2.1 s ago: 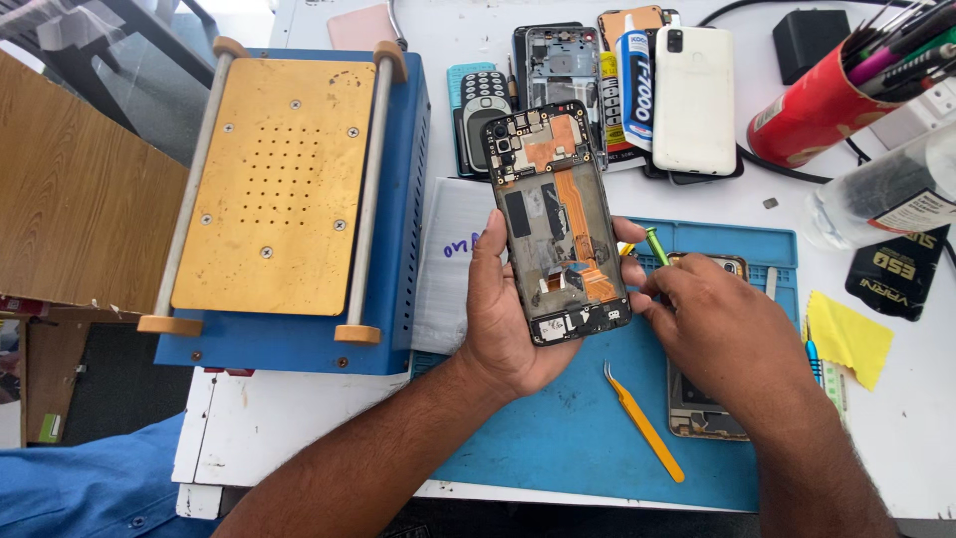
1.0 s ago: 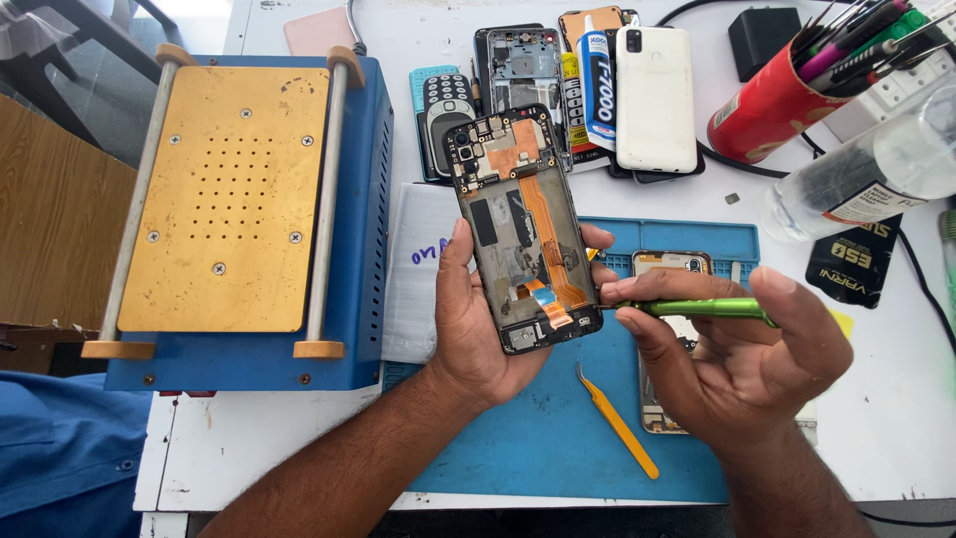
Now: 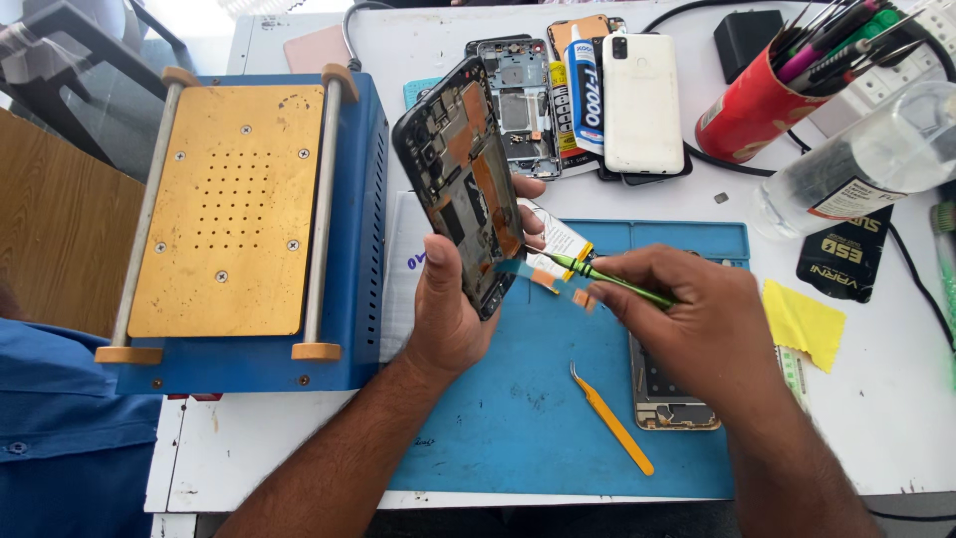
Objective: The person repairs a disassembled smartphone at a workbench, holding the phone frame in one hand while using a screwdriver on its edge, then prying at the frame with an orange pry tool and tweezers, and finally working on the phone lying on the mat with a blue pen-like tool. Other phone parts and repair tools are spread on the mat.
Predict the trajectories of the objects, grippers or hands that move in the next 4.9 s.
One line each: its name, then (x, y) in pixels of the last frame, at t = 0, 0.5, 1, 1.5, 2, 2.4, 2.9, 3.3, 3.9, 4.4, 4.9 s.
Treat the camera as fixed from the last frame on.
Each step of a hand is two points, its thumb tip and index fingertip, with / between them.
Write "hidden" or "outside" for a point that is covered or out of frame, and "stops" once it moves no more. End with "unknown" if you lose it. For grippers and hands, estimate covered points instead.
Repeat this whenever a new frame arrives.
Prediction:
black phone frame with orange flex cables: (460, 187) (505, 214) (524, 248) (527, 250) (530, 248) (524, 253) (531, 246) (535, 246) (539, 233) (545, 249) (550, 262)
green screwdriver: (605, 278) (584, 282) (577, 280) (582, 283) hidden hidden hidden (628, 311) (606, 291) (588, 290) (581, 288)
left hand: (431, 242)/(512, 184) (467, 291)/(547, 192) (504, 337)/(563, 211) (517, 341)/(563, 215) (523, 335)/(568, 219) (518, 330)/(559, 218) (526, 330)/(567, 213) (515, 339)/(568, 210) (511, 322)/(568, 201) (511, 331)/(571, 215) (527, 346)/(578, 231)
right hand: (600, 293)/(608, 264) (598, 284)/(571, 287) (598, 281)/(571, 287) (591, 295)/(577, 277) (596, 307)/(583, 276) (599, 322)/(582, 279) (587, 305)/(569, 274) (606, 290)/(572, 269) (600, 273)/(573, 267) (591, 275)/(571, 293) (592, 288)/(585, 308)

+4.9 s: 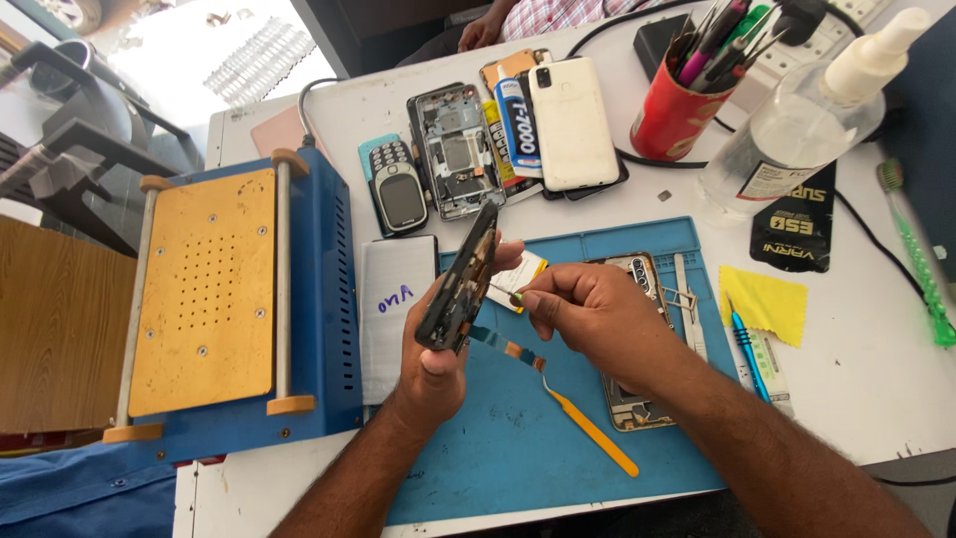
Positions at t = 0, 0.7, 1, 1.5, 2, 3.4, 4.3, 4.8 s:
black phone frame with orange flex cables: (460, 281) (443, 275) (468, 284) (432, 309) (464, 320) (435, 266) (473, 276) (474, 275)
green screwdriver: (518, 297) (534, 308) (542, 313) (555, 319) (558, 325) hidden (560, 218) (550, 226)
left hand: (432, 358)/(496, 248) (424, 348)/(488, 241) (436, 361)/(495, 250) (406, 378)/(479, 248) (435, 382)/(488, 256) (413, 328)/(475, 234) (399, 271)/(544, 264) (397, 269)/(544, 261)
right hand: (526, 296)/(527, 316) (525, 325)/(514, 291) (533, 282)/(510, 308) (532, 288)/(503, 295) (530, 292)/(503, 294) (525, 339)/(505, 288) (578, 249)/(549, 245) (568, 258)/(543, 257)

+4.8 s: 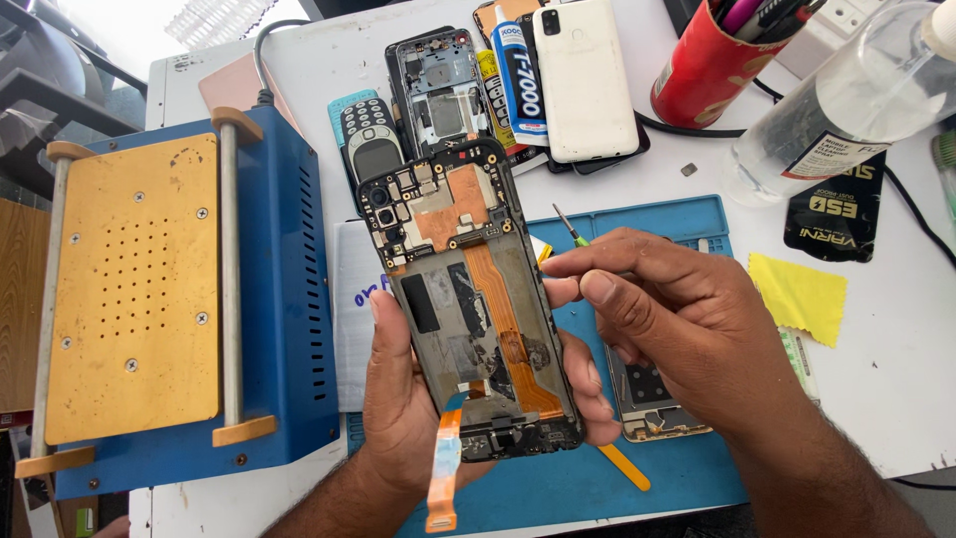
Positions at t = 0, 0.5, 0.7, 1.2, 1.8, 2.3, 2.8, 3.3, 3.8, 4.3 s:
black phone frame with orange flex cables: (471, 302) (482, 307) (511, 323) (517, 324) (419, 267) (386, 253) (375, 286) (371, 279) (348, 261) (356, 262)
green screwdriver: (580, 241) (572, 252) (645, 346) (654, 355) (629, 258) (581, 304) stops
orange curved tweezers: (618, 459) (618, 459) (618, 459) (618, 459) (618, 459) (618, 459) (590, 537) (747, 330) (652, 355) (642, 360)
left hand: (366, 292)/(566, 284) (381, 288)/(579, 298) (419, 285)/(598, 314) (429, 285)/(594, 329) (328, 269)/(500, 258) (291, 269)/(467, 225) (277, 294)/(466, 245) (262, 283)/(451, 223) (256, 297)/(443, 219) (267, 298)/(451, 219)
right hand: (598, 278)/(562, 272) (597, 287)/(560, 282) (612, 279)/(571, 285) (603, 275)/(569, 293) (594, 268)/(578, 247) (554, 340)/(557, 315) (589, 531)/(554, 492) (713, 326)/(657, 293) (586, 349)/(567, 318) (573, 358)/(575, 330)

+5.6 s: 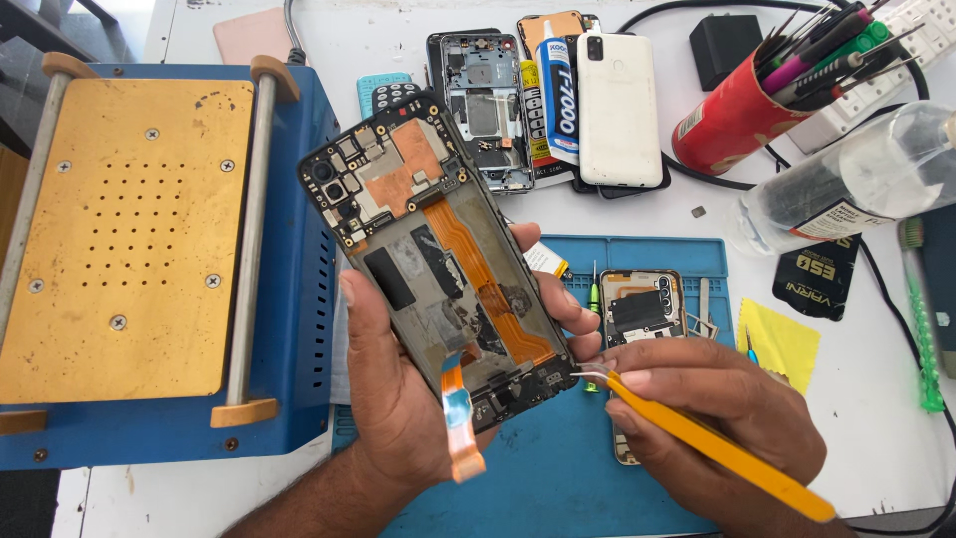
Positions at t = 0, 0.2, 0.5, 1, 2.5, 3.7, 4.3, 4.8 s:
black phone frame with orange flex cables: (438, 263) (436, 263) (429, 260) (430, 259) (406, 374) (398, 397) (415, 409) (452, 371)
orange curved tweezers: (710, 441) (697, 448) (675, 438) (707, 437) (502, 463) stops
left hand: (340, 273)/(520, 235) (340, 275)/(521, 233) (344, 285)/(516, 232) (343, 287)/(508, 240) (266, 397)/(498, 314) (253, 408)/(500, 348) (273, 410)/(524, 361) (333, 344)/(551, 344)
right hand: (618, 408)/(647, 373) (603, 407)/(634, 368) (590, 400)/(616, 359) (603, 391)/(634, 367) (948, 213)/outside outside outside outside

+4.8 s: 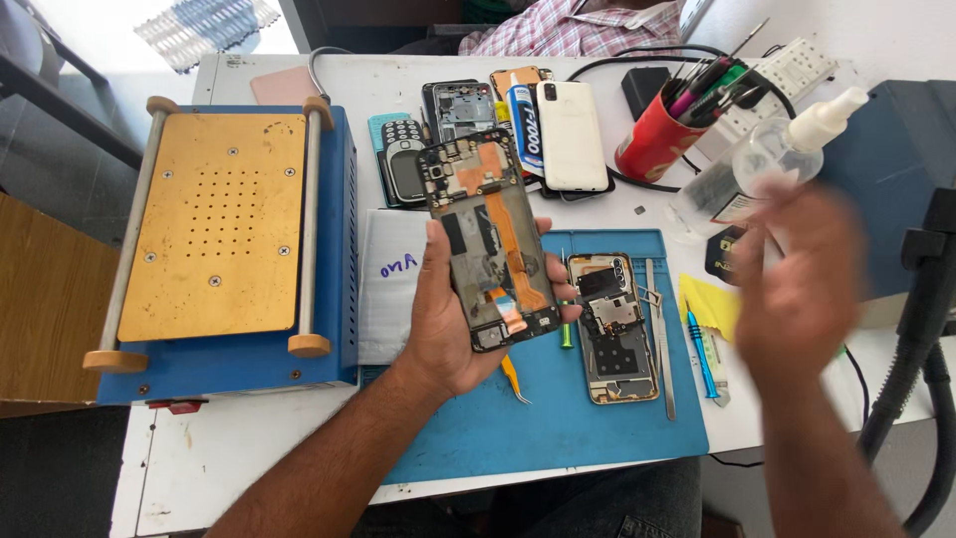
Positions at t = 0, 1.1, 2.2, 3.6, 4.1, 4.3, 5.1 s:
black phone frame with orange flex cables: (490, 239) (490, 228) (501, 217) (515, 227) (494, 241) (502, 373) (487, 444)
left hand: (425, 221)/(545, 225) (429, 215)/(537, 207) (446, 216)/(550, 210) (449, 213)/(564, 226) (520, 284)/(537, 211) (454, 439)/(468, 346) (440, 510)/(381, 420)
right hand: (751, 239)/(767, 219) (582, 336)/(564, 243) (574, 294)/(560, 290) (599, 318)/(578, 308) (599, 290)/(582, 288) (609, 355)/(587, 349) (551, 481)/(558, 382)

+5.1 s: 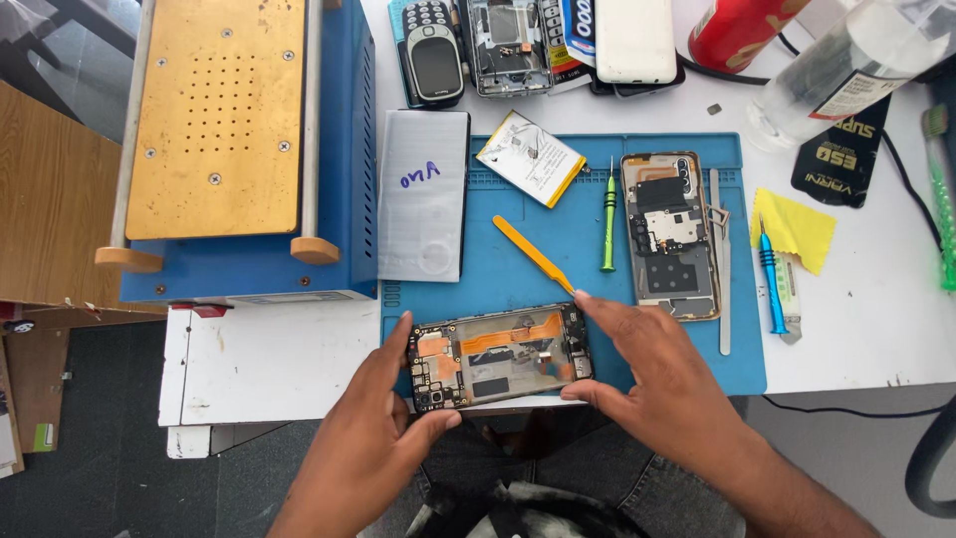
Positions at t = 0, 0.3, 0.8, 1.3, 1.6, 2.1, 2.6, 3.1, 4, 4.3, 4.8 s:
blue screwdriver: (771, 278) (771, 278) (771, 278) (771, 278) (776, 266) (813, 254) (583, 451) (589, 436) (642, 487) (621, 422) (687, 304)
yellow cleaning cloth: (793, 229) (793, 229) (793, 229) (793, 229) (793, 229) (783, 233) (557, 438) (544, 412) (521, 504) (536, 511) (567, 187)
left hand: (448, 419)/(391, 328) (451, 402)/(403, 305) (495, 430)/(459, 325) (475, 442)/(447, 353) (458, 419)/(441, 359) (424, 425)/(428, 405) (541, 467)/(546, 426) (511, 420)/(530, 396) (534, 479)/(530, 499) (541, 485)/(532, 501) (543, 243)/(528, 127)
right hand: (569, 400)/(584, 295) (561, 396)/(585, 299) (696, 328)/(716, 320) (805, 252)/(815, 245) (791, 285)/(803, 255) (819, 260)/(833, 255) (564, 467)/(554, 445) (598, 452)/(585, 410) (627, 520)/(624, 502) (614, 442)/(643, 339) (662, 318)/(741, 242)

